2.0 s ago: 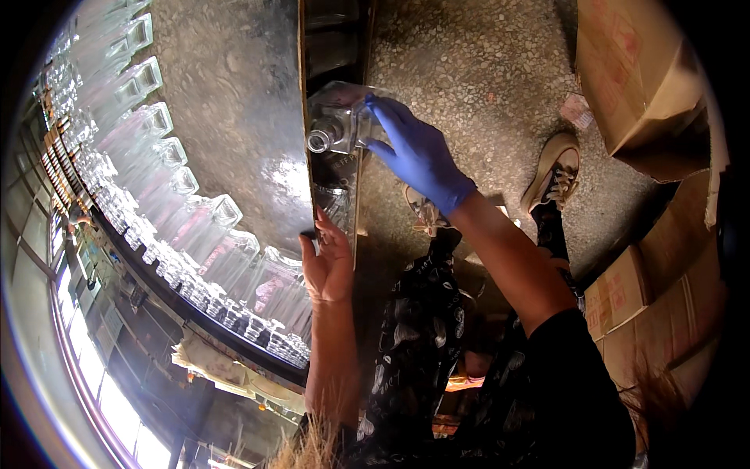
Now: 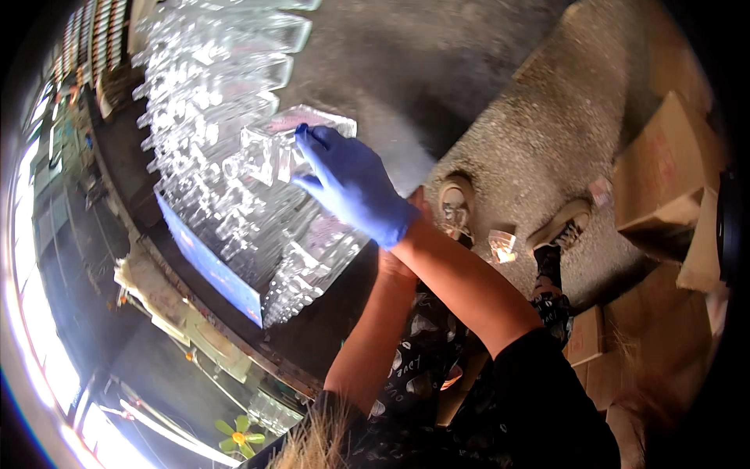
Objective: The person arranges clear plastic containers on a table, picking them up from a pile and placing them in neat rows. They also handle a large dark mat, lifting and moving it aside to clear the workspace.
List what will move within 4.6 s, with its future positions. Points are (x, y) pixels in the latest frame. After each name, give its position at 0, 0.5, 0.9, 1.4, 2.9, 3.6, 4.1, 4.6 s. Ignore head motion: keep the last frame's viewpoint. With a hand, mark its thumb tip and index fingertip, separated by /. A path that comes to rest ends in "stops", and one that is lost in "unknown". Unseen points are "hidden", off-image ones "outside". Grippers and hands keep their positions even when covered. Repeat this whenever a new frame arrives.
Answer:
clear square bottle: (293, 143) (498, 183) (447, 135) (440, 131) (497, 56) (497, 56) (497, 56) hidden
left hand: (388, 208)/(407, 192) (355, 202)/(377, 187) (365, 203)/(379, 188) (364, 204)/(377, 189) (514, 299)/(518, 298) (509, 300)/(511, 296) (513, 304)/(518, 304) (508, 312)/(515, 311)
right hand: (298, 184)/(299, 142) (501, 215)/(532, 181) (455, 163)/(472, 134) (444, 147)/(446, 126) (527, 31)/(530, 9) (514, 45)/(514, 32) (475, 93)/(480, 80) (434, 175)/(429, 164)

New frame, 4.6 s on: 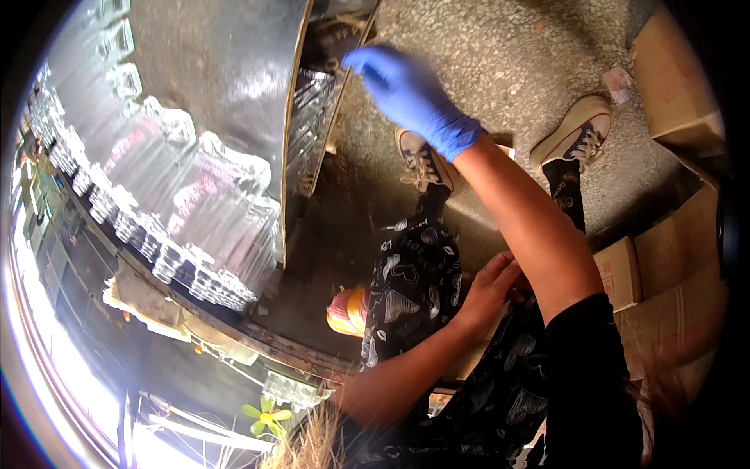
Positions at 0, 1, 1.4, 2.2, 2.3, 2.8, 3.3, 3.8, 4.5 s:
clear square bottle: (213, 193) (213, 193) (213, 193) (213, 193) (213, 193) (213, 193) (213, 193) (213, 193) (218, 167)
left hand: (516, 261)/(527, 257) (492, 210)/(503, 192) (481, 219)/(489, 198) (465, 224)/(468, 206) (462, 226)/(464, 209) (447, 238)/(445, 221) (442, 230)/(441, 215) (473, 285)/(481, 271) (342, 287)/(359, 270)
right hand: (361, 71)/(349, 58) (350, 83)/(339, 76) (342, 80)/(322, 82) (320, 154)/(298, 152) (324, 171)/(304, 171) (314, 194)/(296, 194) (332, 235)/(319, 229) (285, 248)/(257, 236) (251, 203)/(221, 165)

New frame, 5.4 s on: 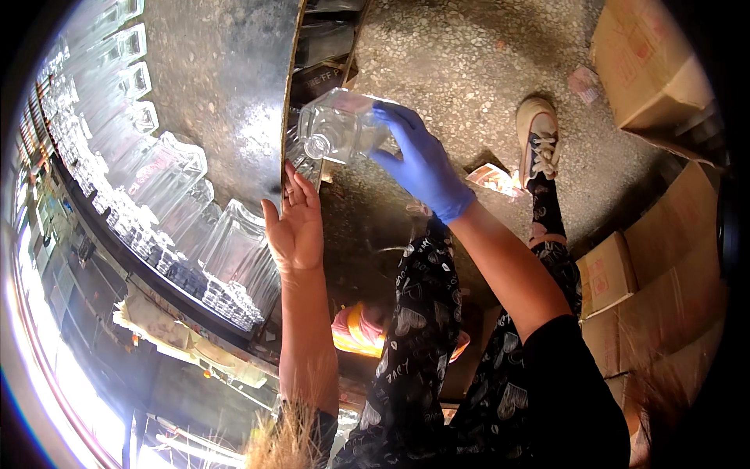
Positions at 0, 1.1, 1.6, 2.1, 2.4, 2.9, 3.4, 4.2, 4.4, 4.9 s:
clear square bottle: (337, 127) (318, 104) hidden hidden hidden hidden hidden hidden hidden hidden
clear square bottle: hidden hidden hidden hidden (382, 437) (382, 437) (445, 445) (442, 456) outside outside
clear square bottle: hidden hidden hidden hidden (444, 420) (444, 420) (444, 420) (459, 414) (461, 438) (333, 434)
clear square bottle: hidden hidden hidden hidden hidden (381, 428) (381, 428) (400, 431) (388, 451) (266, 433)
clear square bottle: hidden hidden hidden hidden hidden (393, 401) (393, 403) (384, 415) (380, 441) outside
left hand: (259, 199)/(276, 171) (271, 197)/(278, 175) (289, 228)/(309, 208) (420, 395)/(426, 387) (467, 421)/(471, 414) (465, 432)/(467, 434) (459, 427)/(463, 425) (459, 427)/(462, 426) (453, 440)/(454, 438) (347, 459)/(342, 453)
right hand: (371, 154)/(376, 110) (318, 116)/(314, 83) (386, 163)/(380, 127) (386, 306)/(371, 281) (459, 266)/(439, 221) (345, 426)/(340, 418) (393, 425)/(390, 423) (395, 442)/(394, 440) (383, 463)/(379, 459) outside

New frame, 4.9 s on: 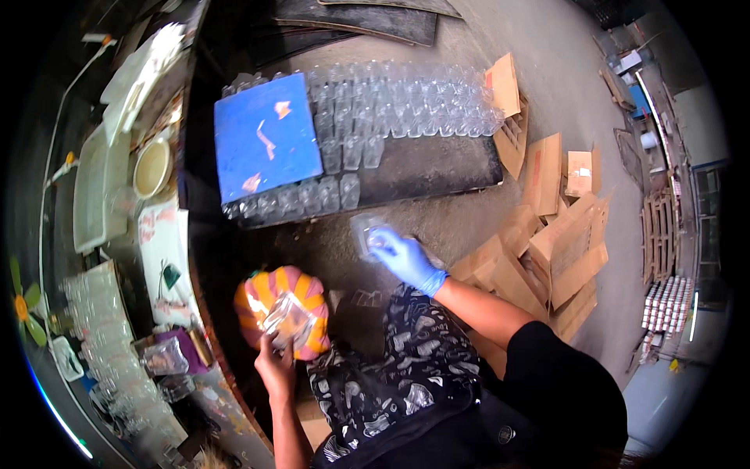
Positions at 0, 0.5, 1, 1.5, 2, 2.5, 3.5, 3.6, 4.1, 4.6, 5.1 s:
clear square bottle: (293, 328) (392, 187) (397, 160) stops
clear square bottle: (281, 313) (416, 157) stops
clear square bottle: (370, 234) (447, 153) stops
clear square bottle: (416, 252) (443, 197) (457, 167) stops
clear square bottle: hidden hidden hidden hidden (147, 423) (157, 429) (198, 462) (202, 464) outside (356, 305) (428, 235)
clear square bottle: hidden hidden hidden hidden hidden (155, 460) (180, 442) (177, 438) (161, 437) (377, 242) (447, 207)
clear square bottle: hidden hidden hidden hidden (135, 362) (135, 362) (129, 366) (135, 374) (233, 332) (493, 208) (500, 157)
clear square bottle: hidden hidden hidden hidden hidden hidden hidden (147, 330) (304, 321) (454, 233) (511, 193)
left hand: (290, 341)/(277, 337) (419, 163)/(410, 157) (411, 157)/(406, 151) (361, 268)/(352, 254) (145, 427)/(139, 434) (121, 429)/(128, 428) (168, 447)/(165, 446) (158, 442)/(158, 442) (148, 455)/(145, 455) (376, 248)/(361, 243) (463, 208)/(455, 199)
right hand: (374, 250)/(375, 238) (446, 153)/(448, 149) (471, 152)/(471, 149) (477, 179)/(479, 172) (193, 325)/(183, 319) (119, 397)/(108, 391) (108, 372)/(108, 367) (112, 377)/(111, 371) (230, 356)/(227, 343) (499, 206)/(501, 201) (505, 154)/(508, 150)

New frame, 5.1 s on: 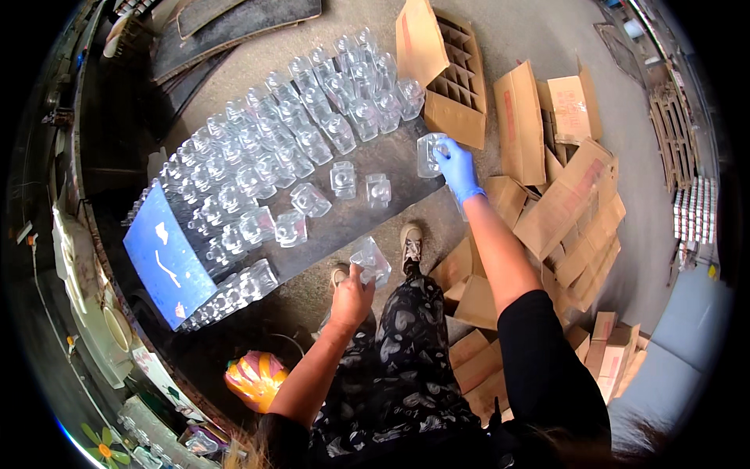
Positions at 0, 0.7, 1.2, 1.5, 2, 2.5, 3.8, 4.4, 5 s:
clear square bottle: (291, 227) (291, 227) (291, 227) (291, 227) (343, 284) (285, 259) (269, 222) (286, 206) (277, 218)
clear square bottle: (343, 179) (343, 179) (343, 179) (343, 179) (343, 179) (301, 223) (267, 208) (267, 208) (305, 198)
clear square bottle: (377, 190) (377, 190) (377, 190) (377, 190) (377, 190) (377, 190) (319, 190) (350, 180) (342, 182)
clear square bottle: (340, 322) (391, 244) (404, 226) (415, 214) (364, 178) stops
clear square bottle: (369, 261) (411, 200) (415, 185) (419, 181) (412, 183) stops
clear square bottle: (432, 155) (428, 128) stops
clear square bottle: (463, 202) (455, 158) stops
left hand: (373, 282)/(360, 272) (420, 210)/(410, 204) (429, 194)/(419, 186) (429, 203)/(419, 195) (339, 274)/(335, 273) (278, 254)/(277, 257) (273, 226)/(260, 213) (287, 205)/(274, 194) (299, 200)/(294, 189)
right hand: (435, 153)/(440, 144) (455, 128)/(455, 122) (448, 151)/(446, 147) (431, 187)/(428, 167) (355, 217)/(347, 203) (287, 231)/(286, 222) (299, 201)/(294, 182) (332, 187)/(325, 177) (324, 190)/(313, 171)

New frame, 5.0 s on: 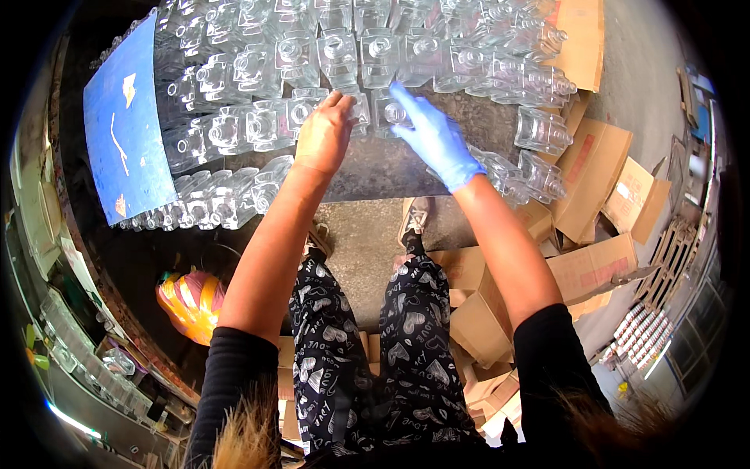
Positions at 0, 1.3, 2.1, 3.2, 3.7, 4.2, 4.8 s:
clear square bottle: (349, 114) (323, 112) stops
clear square bottle: (393, 113) (364, 110) stops
clear square bottle: (502, 176) hidden (480, 144) (441, 112) stops
clear square bottle: (273, 183) (277, 191) (444, 140) (402, 110) stops
clear square bottle: (239, 197) (239, 197) (239, 197) (239, 197) (244, 189) (412, 220) (513, 143)
left hand: (354, 120)/(353, 101) (275, 215)/(273, 199) (483, 162)/(485, 147) (422, 243)/(414, 215) (285, 298)/(271, 281) (350, 223)/(349, 202) (429, 270)/(431, 253)
right hand: (399, 128)/(400, 94) (447, 131)/(465, 95) (512, 158)/(518, 152) (439, 207)/(442, 184) (220, 225)/(219, 213) (428, 250)/(428, 239) (524, 158)/(523, 151)

